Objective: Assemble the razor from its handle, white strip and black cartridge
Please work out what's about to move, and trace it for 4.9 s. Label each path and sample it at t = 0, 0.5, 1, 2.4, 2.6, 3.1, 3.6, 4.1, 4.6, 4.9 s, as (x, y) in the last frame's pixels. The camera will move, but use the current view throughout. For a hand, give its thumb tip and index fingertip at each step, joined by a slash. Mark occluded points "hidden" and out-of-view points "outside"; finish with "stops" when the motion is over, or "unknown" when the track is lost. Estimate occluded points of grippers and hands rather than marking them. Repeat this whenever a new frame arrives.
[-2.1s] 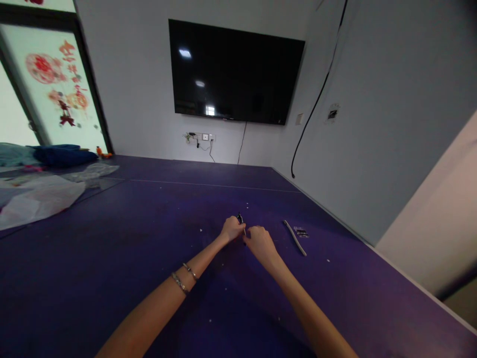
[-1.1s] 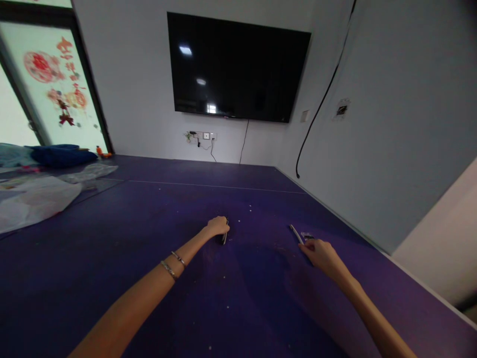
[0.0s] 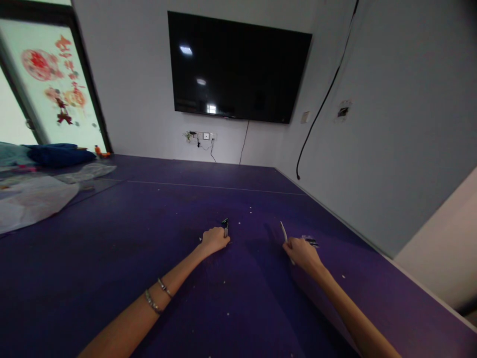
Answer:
long white strip: (286, 240) (240, 237) stops
black razor cartridge: (311, 242) (311, 242) (311, 242) (310, 240) (311, 240) (283, 231) (250, 232) stops
left hand: (228, 238)/(223, 241) (228, 239)/(223, 241) (229, 239)/(224, 240) (217, 226)/(215, 234) (217, 226)/(215, 233) (217, 222)/(213, 232) (216, 222)/(215, 233) (217, 223)/(214, 234) (217, 223)/(214, 233) (215, 222)/(214, 229)
right hand: (286, 243)/(289, 251) (240, 240)/(243, 243) (236, 239)/(240, 241) (316, 246)/(303, 234) (317, 246)/(304, 235) (288, 237)/(279, 223) (255, 238)/(246, 224) (252, 238)/(245, 224) (252, 238)/(246, 222) (262, 233)/(259, 222)

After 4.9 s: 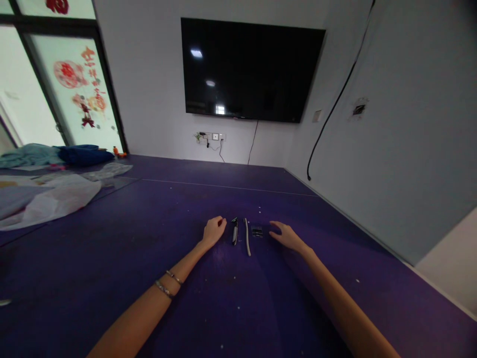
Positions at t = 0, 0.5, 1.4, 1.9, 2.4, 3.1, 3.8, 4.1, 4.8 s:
black and silver razor handle: (235, 232) (235, 232) (235, 232) (235, 232) (235, 232) (234, 233) (219, 218) stops
left hand: (224, 219)/(224, 226) (217, 223)/(214, 217) (217, 223)/(214, 218) (218, 223)/(216, 223) (239, 228)/(233, 227) (238, 227)/(236, 227) (222, 212)/(224, 216) (220, 211)/(225, 218) (224, 211)/(223, 220)
right hand: (271, 232)/(268, 221) (278, 236)/(277, 229) stops

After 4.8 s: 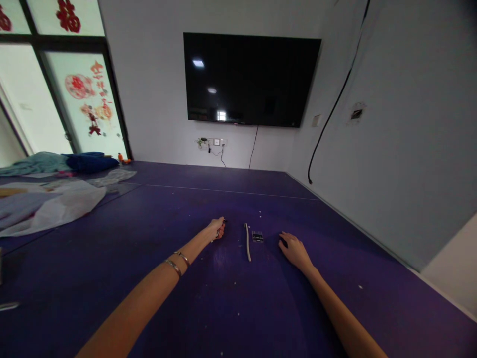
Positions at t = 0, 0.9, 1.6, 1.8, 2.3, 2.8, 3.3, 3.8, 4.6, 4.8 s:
black and silver razor handle: (221, 227) (224, 222) (233, 226) (235, 225) (237, 226) (240, 221) (238, 222) (241, 225) (241, 223) (236, 223)
long white strip: (247, 242) (247, 242) (247, 242) (247, 242) (248, 242) (265, 215) (263, 216) (259, 221) stops
left hand: (225, 216)/(224, 225) (225, 209)/(229, 217) (236, 219)/(238, 221) (240, 220)/(240, 221) (244, 225)/(236, 222) (246, 227)/(241, 225) stops
right hand: (281, 241)/(279, 235) (281, 241)/(279, 235) (282, 240)/(279, 234) (277, 234)/(274, 232) (244, 242)/(250, 246) (270, 221)/(267, 228) (272, 219)/(267, 220) (269, 221)/(266, 222) stops

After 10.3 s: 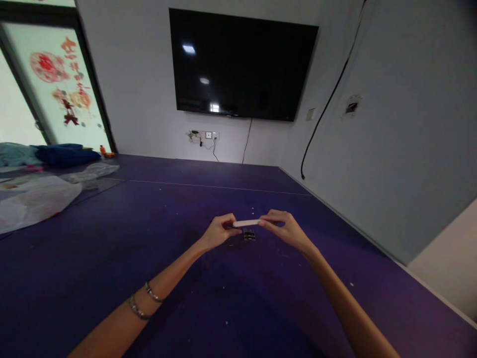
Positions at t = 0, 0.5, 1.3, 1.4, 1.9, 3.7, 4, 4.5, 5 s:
long white strip: (252, 223) (255, 219) (256, 218) (250, 222) (253, 221) (246, 237) (243, 240) (249, 236) (247, 230)
left hand: (243, 232)/(234, 230) (243, 232)/(234, 231) (243, 232)/(234, 230) (243, 233)/(234, 231) (242, 232)/(234, 230) (235, 219)/(236, 223) (235, 219)/(235, 223) (239, 225)/(238, 226) (238, 225)/(237, 223)
right hand: (263, 222)/(258, 222) (263, 221)/(260, 221) (263, 220)/(260, 221) (262, 222)/(258, 222) (263, 221)/(260, 221) (249, 248)/(250, 232) (246, 251)/(247, 235) (248, 248)/(250, 231) (246, 247)/(249, 230)

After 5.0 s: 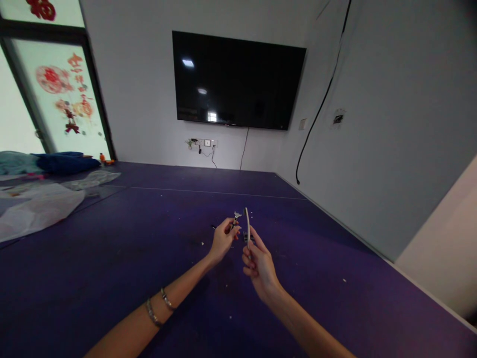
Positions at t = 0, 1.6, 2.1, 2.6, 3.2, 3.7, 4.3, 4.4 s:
black and silver razor handle: (233, 224) (229, 221) (233, 223) (231, 224) (237, 226) (239, 228) (243, 232) (243, 233)
long white strip: (248, 231) (240, 237) (258, 212) (254, 224) (257, 227) (260, 229) (259, 223) (255, 225)
left hand: (240, 227)/(238, 225) (236, 223)/(236, 220) (239, 226)/(236, 226) (235, 225)/(238, 228) (240, 228)/(242, 232) (243, 229)/(243, 235) (246, 231)/(248, 238) (246, 231)/(248, 237)
right hand: (247, 245)/(249, 231) (240, 248)/(241, 235) (262, 213)/(255, 222) (258, 221)/(262, 238) (261, 223)/(263, 240) stops

